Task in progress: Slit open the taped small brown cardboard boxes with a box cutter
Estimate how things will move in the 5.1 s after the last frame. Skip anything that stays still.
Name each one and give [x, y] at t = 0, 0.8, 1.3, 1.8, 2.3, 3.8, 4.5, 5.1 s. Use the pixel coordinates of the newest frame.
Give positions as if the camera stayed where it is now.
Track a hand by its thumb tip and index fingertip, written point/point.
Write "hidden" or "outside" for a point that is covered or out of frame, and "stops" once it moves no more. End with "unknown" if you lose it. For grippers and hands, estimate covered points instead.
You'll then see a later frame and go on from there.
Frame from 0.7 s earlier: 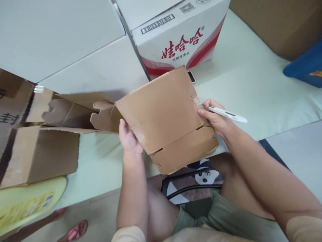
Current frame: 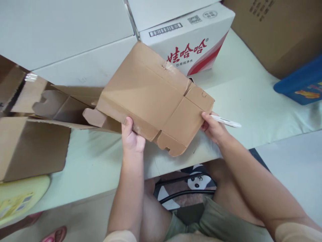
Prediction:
white box cutter: [225, 122] [272, 104] [308, 91] [233, 124] [187, 144] [184, 146] [190, 140] [228, 130]
flattened brown cardboard box: [155, 99] [219, 65] [276, 34] [244, 46] stops
small taped brown box with torn seam: [31, 148] [31, 148] [31, 148] [31, 148] [31, 148] outside [97, 135] [170, 122]
left hand: [128, 116]/[129, 111] [155, 122]/[147, 130] [167, 142]/[161, 144] [167, 144]/[161, 146] [166, 148]/[157, 153] outside unknown

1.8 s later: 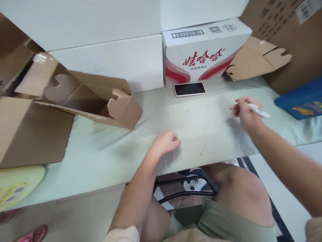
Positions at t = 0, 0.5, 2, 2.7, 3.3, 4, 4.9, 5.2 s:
white box cutter: [241, 129] [194, 145] [190, 146] [198, 141] [236, 134] [247, 135] [247, 137] [227, 145]
small taped brown box with torn seam: [33, 131] [33, 131] outside [113, 125] [185, 120] [193, 118] [190, 114] [177, 118]
left hand: [175, 143]/[171, 144] [174, 146]/[167, 150] outside unknown

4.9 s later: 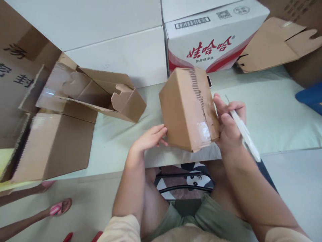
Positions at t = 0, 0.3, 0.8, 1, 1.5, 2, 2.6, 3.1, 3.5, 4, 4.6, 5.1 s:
white box cutter: [245, 133] [223, 140] [245, 149] [243, 153] [210, 160] [241, 160] [224, 141] [224, 142] [224, 143] [225, 145] [217, 159] [224, 156]
small taped brown box with torn seam: [189, 109] [175, 112] [177, 112] [176, 113] [176, 111] [177, 112] [176, 111] [173, 109] [174, 108] [174, 108] [175, 107] [173, 105]
left hand: [172, 129]/[172, 133] [160, 118]/[159, 110] [173, 127]/[178, 119] [174, 127]/[178, 119] [173, 127]/[178, 120] [172, 125]/[176, 119] [187, 143]/[183, 117] [179, 133]/[173, 119] [181, 138]/[172, 115] [179, 137]/[174, 113] [179, 136]/[174, 113] [173, 126]/[166, 120]
right hand: [218, 116]/[224, 114] [199, 124]/[202, 123] [205, 127]/[209, 127] [193, 135]/[198, 139] [188, 133]/[192, 140] [197, 139]/[206, 147] [207, 118]/[209, 118] [205, 120]/[205, 122] [204, 123]/[205, 123] [206, 124]/[208, 124] [191, 139]/[194, 140] [199, 133]/[201, 132]

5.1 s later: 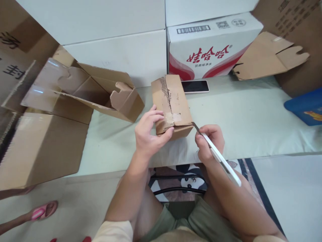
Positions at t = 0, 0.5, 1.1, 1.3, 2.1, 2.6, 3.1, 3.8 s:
white box cutter: [219, 157] [211, 159] [200, 159] [197, 158] [217, 136] [225, 128] [227, 127] [229, 125]
small taped brown box with torn seam: [172, 106] [174, 105] [174, 105] [174, 104] [177, 100] [175, 96] [176, 108] [178, 124]
left hand: [171, 127]/[165, 121] [174, 129]/[169, 124] [173, 128]/[169, 124] [174, 126]/[169, 124] [164, 120]/[162, 119] [169, 123]/[163, 110] [178, 130]/[181, 124] [153, 118]/[154, 112]
right hand: [196, 135]/[199, 134] [187, 139]/[188, 139] [180, 138]/[181, 137] [177, 135]/[178, 134] [209, 114]/[212, 117] [220, 106]/[218, 112] unknown

